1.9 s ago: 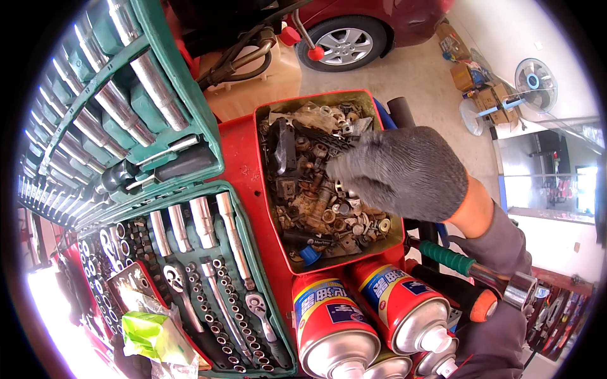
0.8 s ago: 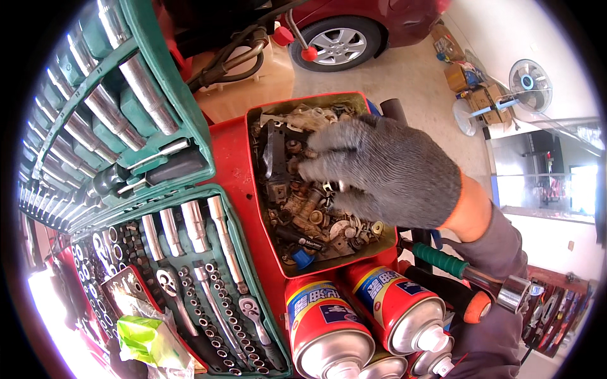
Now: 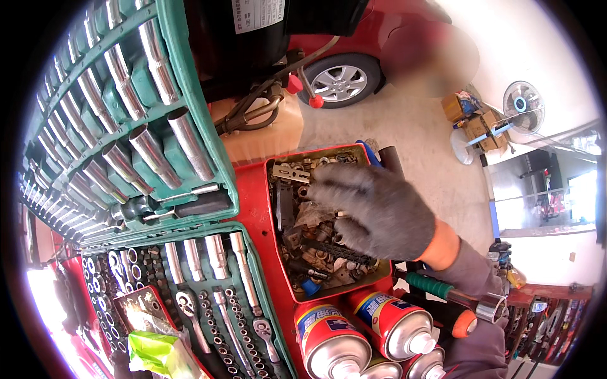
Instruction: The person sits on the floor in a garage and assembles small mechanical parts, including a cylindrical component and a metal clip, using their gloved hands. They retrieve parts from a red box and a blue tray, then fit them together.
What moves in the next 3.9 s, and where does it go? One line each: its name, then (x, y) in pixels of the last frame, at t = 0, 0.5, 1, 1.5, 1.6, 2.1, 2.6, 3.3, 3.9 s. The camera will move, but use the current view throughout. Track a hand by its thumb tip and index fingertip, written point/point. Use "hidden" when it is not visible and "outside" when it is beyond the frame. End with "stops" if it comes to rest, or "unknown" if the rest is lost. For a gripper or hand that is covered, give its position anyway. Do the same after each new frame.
left hand: (117, 337)/(124, 337) (120, 337)/(127, 337) (114, 348)/(122, 347) outside/(136, 370) outside outside outside outside outside
right hand: (353, 228)/(329, 217) (389, 255)/(380, 256) (431, 195)/(417, 186) (442, 276)/(441, 278) (421, 311)/(421, 314) outside outside (229, 355)/(230, 352) outside

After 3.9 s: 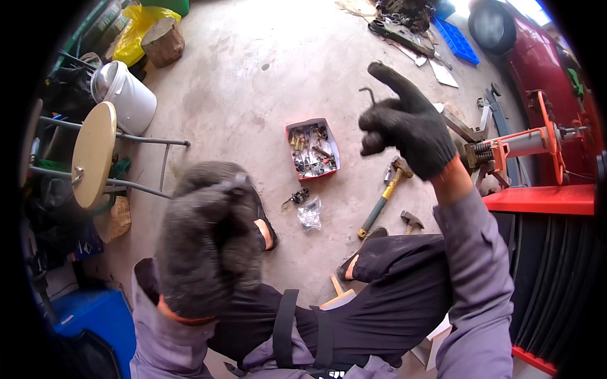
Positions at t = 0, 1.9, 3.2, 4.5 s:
cylindrical metal square-drive part with ring clip: (237, 183) (378, 231) (379, 261) hidden
left hand: (220, 193)/(240, 178) (391, 250)/(403, 205) (379, 276)/(378, 249) (333, 233)/(352, 165)
right hand: (377, 118)/(374, 82) (396, 237)/(398, 211) (391, 274)/(395, 243) (401, 222)/(384, 171)

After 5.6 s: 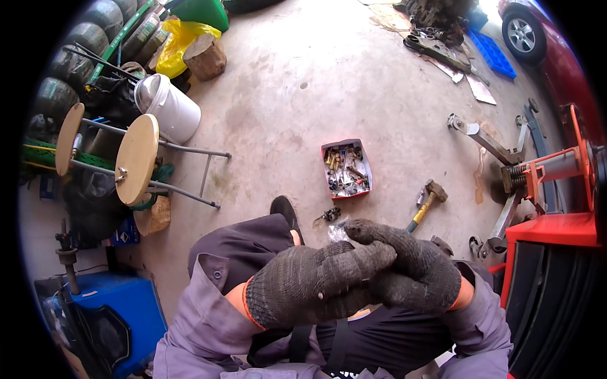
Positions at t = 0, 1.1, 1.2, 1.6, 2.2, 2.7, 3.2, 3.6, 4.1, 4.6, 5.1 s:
cylindrical metal square-drive part with ring clip: hidden hidden (367, 288) hidden hidden hidden (321, 247) (339, 280) (336, 266) hidden hidden
small L-shaped hex key: hidden hidden hidden hidden hidden hidden hidden hidden hidden (359, 242) (339, 253)
left hand: (363, 295)/(388, 258) (359, 307)/(393, 273) (365, 308)/(397, 266) (358, 312)/(393, 273) (364, 304)/(388, 257) (347, 316)/(382, 282) (340, 262)/(345, 231) (362, 292)/(376, 253) (351, 270)/(360, 247) (294, 210)/(320, 178) (275, 198)/(298, 157)
right hand: (375, 284)/(356, 224) (368, 305)/(348, 222) (366, 302)/(345, 223) (370, 303)/(349, 245) (364, 285)/(355, 270) (355, 310)/(356, 279) (381, 272)/(371, 233) (366, 279)/(356, 258) (347, 262)/(343, 248) (370, 265)/(368, 201) (361, 262)/(344, 219)

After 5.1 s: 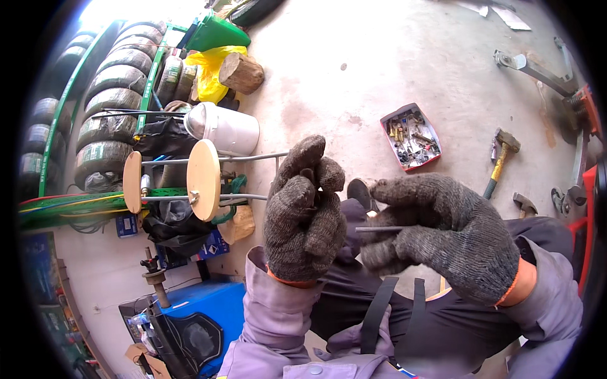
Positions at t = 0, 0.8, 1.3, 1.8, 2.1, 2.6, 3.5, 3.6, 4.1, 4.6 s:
cylindrical metal square-drive part with ring clip: hidden (335, 210) (407, 222) (397, 244) (404, 231) (401, 246) (373, 239) (377, 238) (386, 251) (386, 250)
small L-shaped hex key: (381, 229) (401, 190) (412, 165) (390, 183) (401, 178) (394, 193) (389, 188) (394, 188) (397, 195) (387, 197)
left hand: (299, 185)/(318, 139) (316, 208)/(325, 149) (374, 247)/(379, 222) (381, 262)/(397, 193) (385, 258)/(386, 191) (395, 290)/(401, 215) (358, 234)/(368, 214) (356, 227)/(368, 213) (396, 275)/(399, 221) (396, 274)/(396, 227)
right hand: (405, 237)/(384, 191) (338, 243)/(337, 197) (412, 244)/(402, 197) (400, 265)/(388, 232) (407, 254)/(404, 215) (407, 262)/(390, 229) (384, 252)/(379, 220) (384, 253)/(380, 222) (400, 257)/(391, 227) (391, 258)/(396, 236)

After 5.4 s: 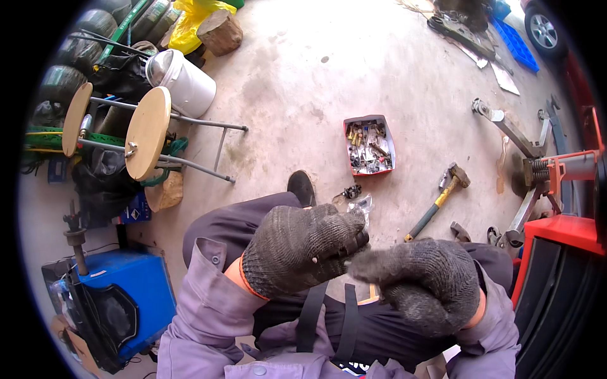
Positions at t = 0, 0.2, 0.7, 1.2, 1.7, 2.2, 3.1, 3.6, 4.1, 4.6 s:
cylindrical metal square-drive part with ring clip: (349, 258) (351, 255) (350, 245) (348, 235) (387, 246) (397, 261) (363, 219) (334, 238) (343, 237) (359, 242)
small L-shaped hex key: (371, 251) (370, 265) hidden hidden hidden (367, 265) (382, 222) (371, 249) (372, 248) (337, 249)
left hand: (354, 259)/(360, 231) (357, 255)/(364, 226) (362, 262)/(375, 235) (362, 253)/(370, 218) (376, 268)/(396, 207) (369, 284)/(391, 219) (356, 255)/(361, 186) (351, 265)/(370, 207) (352, 261)/(373, 206) (326, 250)/(370, 213)
right hand: (387, 282)/(365, 253) (384, 275)/(363, 244) (373, 274)/(367, 257) (371, 249)/(366, 233) (393, 242)/(357, 237) (398, 253)/(390, 231) (385, 249)/(379, 213) (384, 282)/(384, 243) (372, 282)/(376, 255) (383, 249)/(370, 231)

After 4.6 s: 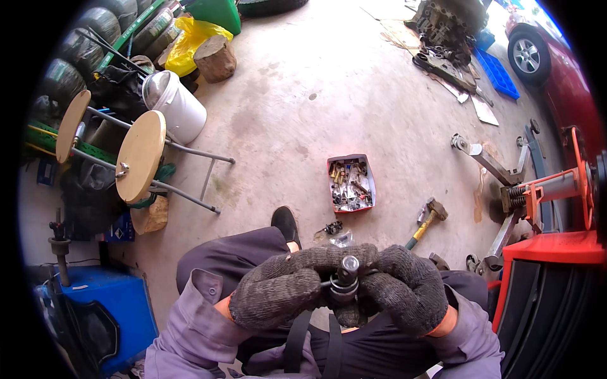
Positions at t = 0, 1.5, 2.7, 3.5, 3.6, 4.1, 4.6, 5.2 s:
cylindrical metal square-drive part with ring clip: (346, 278) (360, 272) (350, 268) (348, 281) (347, 282) (347, 269) (351, 271) (340, 261)
small L-shaped hex key: (327, 284) (353, 292) (349, 292) hidden hidden hidden hidden hidden
left hand: (321, 286)/(355, 253) (331, 278)/(338, 253) (319, 259)/(327, 249) (321, 285)/(330, 262) (320, 285)/(329, 263) (318, 262)/(331, 245) (323, 278)/(335, 254) (322, 281)/(317, 231)
right hand: (366, 283)/(355, 268) (370, 288)/(367, 259) (368, 280)/(361, 269) (353, 295)/(352, 272) (351, 296)/(351, 274) (361, 281)/(354, 260) (359, 289)/(362, 270) (356, 276)/(348, 246)

